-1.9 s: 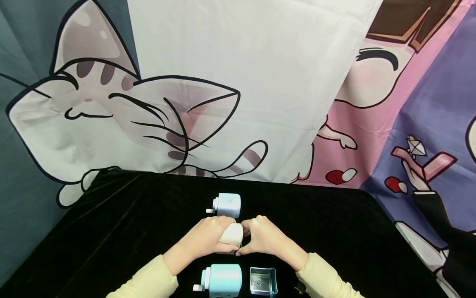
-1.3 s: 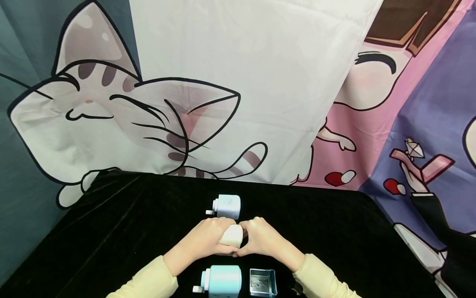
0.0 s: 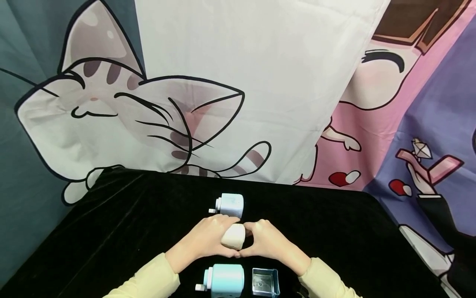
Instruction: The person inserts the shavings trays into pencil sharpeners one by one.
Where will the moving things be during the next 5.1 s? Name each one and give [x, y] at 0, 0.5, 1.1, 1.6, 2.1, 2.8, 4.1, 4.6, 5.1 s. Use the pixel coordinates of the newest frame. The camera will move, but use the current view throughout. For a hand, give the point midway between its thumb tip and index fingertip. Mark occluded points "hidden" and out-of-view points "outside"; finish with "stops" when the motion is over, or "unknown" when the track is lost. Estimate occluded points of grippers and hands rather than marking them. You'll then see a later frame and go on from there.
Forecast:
left hand: [238, 240] [236, 236] [233, 233] [232, 239] [234, 247] [236, 266] [232, 284] stops
right hand: [237, 247] [240, 244] [249, 239] [254, 239] [256, 247] [262, 261] [269, 287] stops

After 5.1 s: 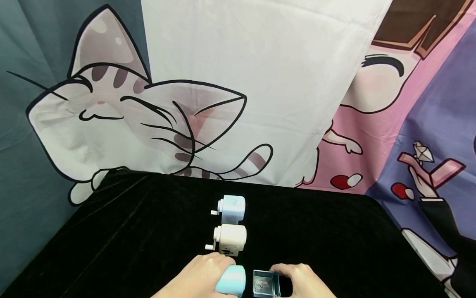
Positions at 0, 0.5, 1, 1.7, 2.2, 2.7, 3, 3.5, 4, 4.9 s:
clear blue shavings tray: [266, 283] [265, 284] [260, 285] [253, 286] [250, 286] stops
right hand: [269, 290] [268, 290] [263, 292] [251, 293] [247, 292] [242, 291] [240, 291] [239, 292] [242, 290] [239, 290]

